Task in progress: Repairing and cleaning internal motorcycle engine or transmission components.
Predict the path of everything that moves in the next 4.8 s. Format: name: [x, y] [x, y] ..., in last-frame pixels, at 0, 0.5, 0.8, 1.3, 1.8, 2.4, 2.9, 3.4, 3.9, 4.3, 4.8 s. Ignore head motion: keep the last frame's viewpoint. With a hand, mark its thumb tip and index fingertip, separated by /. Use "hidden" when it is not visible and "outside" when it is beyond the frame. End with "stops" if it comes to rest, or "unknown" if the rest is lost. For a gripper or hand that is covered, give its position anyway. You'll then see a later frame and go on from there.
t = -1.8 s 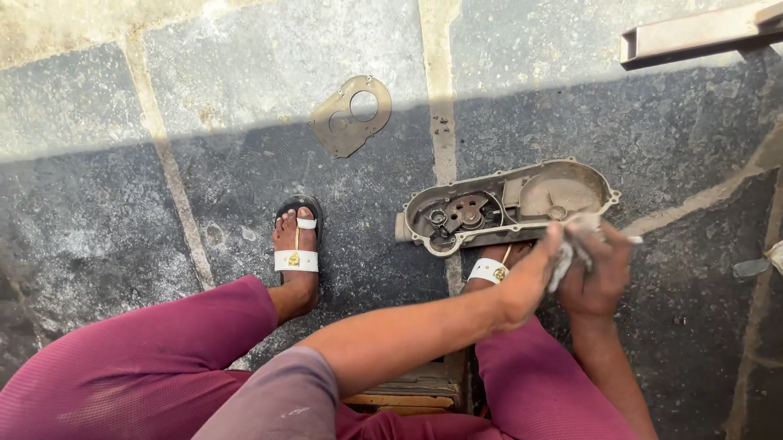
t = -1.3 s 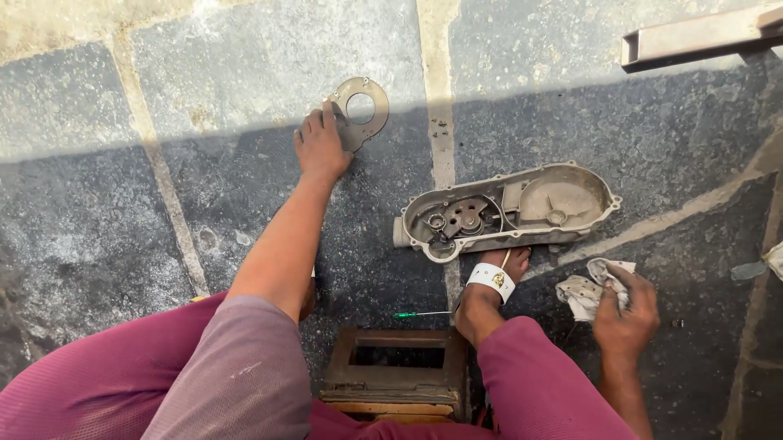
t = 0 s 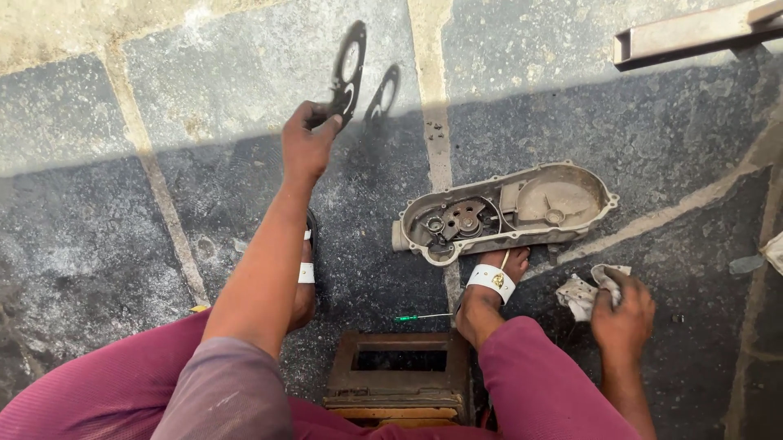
flat metal plate with cutouts: [347, 78] [505, 231] [487, 196] [472, 161] [471, 170] [660, 207] [634, 238] [611, 240] [592, 227] [530, 203] [505, 196]
long metal transmission cover: [505, 210] [505, 210] [507, 231] [503, 223] [498, 225] [551, 239] [562, 232] [541, 243] [553, 222] [548, 236] [541, 232]
dirty white rag: [590, 291] [625, 367] [625, 367] [625, 367] [625, 367] [625, 367] [625, 367] [625, 367] [625, 367] hidden hidden
left hand: [338, 119]/[333, 114] [474, 267]/[478, 252] [431, 246]/[429, 207] [413, 232]/[390, 221] [409, 247]/[392, 237] [482, 172]/[481, 139] [497, 159]/[481, 141] [485, 147]/[477, 131] [486, 141]/[475, 127] [471, 134]/[482, 130] [466, 131]/[483, 128]
right hand: [602, 292]/[614, 272] [585, 220]/[577, 198] [533, 210]/[530, 190] [512, 174]/[525, 160] [498, 159]/[518, 137] [692, 249]/[703, 245] [676, 284]/[673, 269] [660, 284]/[707, 261] [662, 227]/[674, 213] [528, 152]/[523, 140] [501, 150]/[495, 137]

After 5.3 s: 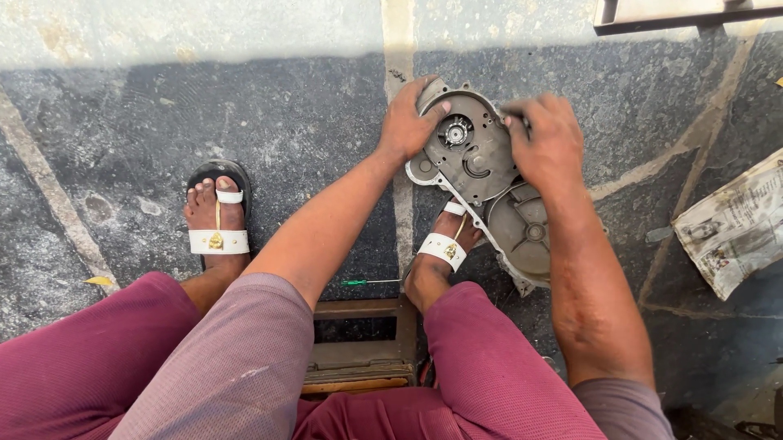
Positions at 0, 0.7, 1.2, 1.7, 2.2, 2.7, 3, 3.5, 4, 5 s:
right hand: [505, 121]/[503, 109] [501, 188]/[533, 166] [513, 177]/[527, 166] [524, 169]/[530, 168] [522, 165]/[530, 165] [533, 175]/[536, 162] [531, 183]/[532, 164] [502, 191]/[531, 159] [486, 213]/[530, 159] [500, 195]/[531, 166]

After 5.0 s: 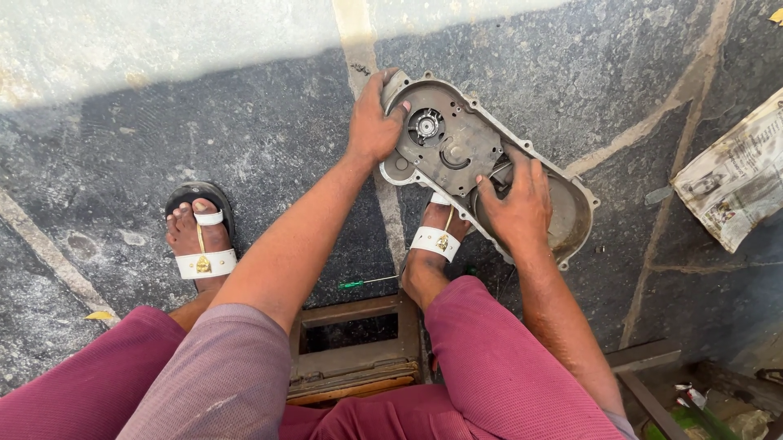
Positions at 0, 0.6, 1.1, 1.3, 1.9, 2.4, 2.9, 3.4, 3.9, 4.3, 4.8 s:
long metal transmission cover: [487, 170] [485, 173] [485, 172] [488, 169] [495, 155] [498, 144] [493, 144] stops
dirty white rag: hidden hidden hidden hidden [513, 242] [507, 255] [430, 236] [304, 258] stops
bunch of small screws: [360, 70] [360, 70] [360, 70] [360, 70] [360, 70] [360, 70] [360, 70] [359, 78] [358, 85] [322, 81] hidden
left hand: [407, 106]/[393, 69] [406, 106]/[391, 70] [406, 104]/[391, 68] [404, 100]/[389, 70] [406, 94]/[382, 78] [408, 87]/[375, 85] [416, 206]/[419, 203] [349, 111]/[358, 83] [347, 94]/[351, 93] [322, 80]/[319, 74] [327, 104]/[317, 101]
right hand: [479, 181]/[509, 147] [509, 180]/[525, 169] [508, 184]/[514, 165] [508, 184]/[516, 166] [520, 246]/[548, 233] [518, 257]/[523, 243] [429, 244]/[425, 218] [439, 212]/[436, 198] [443, 215]/[441, 201] [371, 120]/[366, 108] [354, 117]/[356, 110]

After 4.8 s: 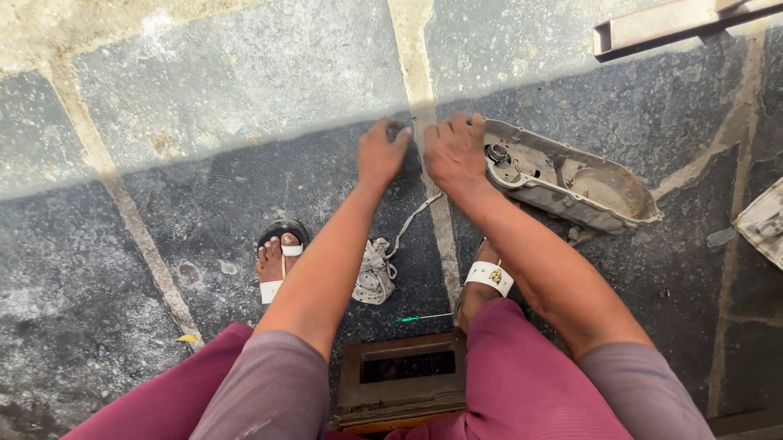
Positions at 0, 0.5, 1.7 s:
flat metal plate with cutouts: [520, 160] [538, 142] [538, 142]
long metal transmission cover: [559, 176] [572, 159] [572, 159]
left hand: [406, 131]/[396, 129] [434, 152]/[430, 160] [519, 192]/[521, 169]
right hand: [431, 143]/[432, 138] [459, 190]/[465, 180] [513, 307]/[524, 309]

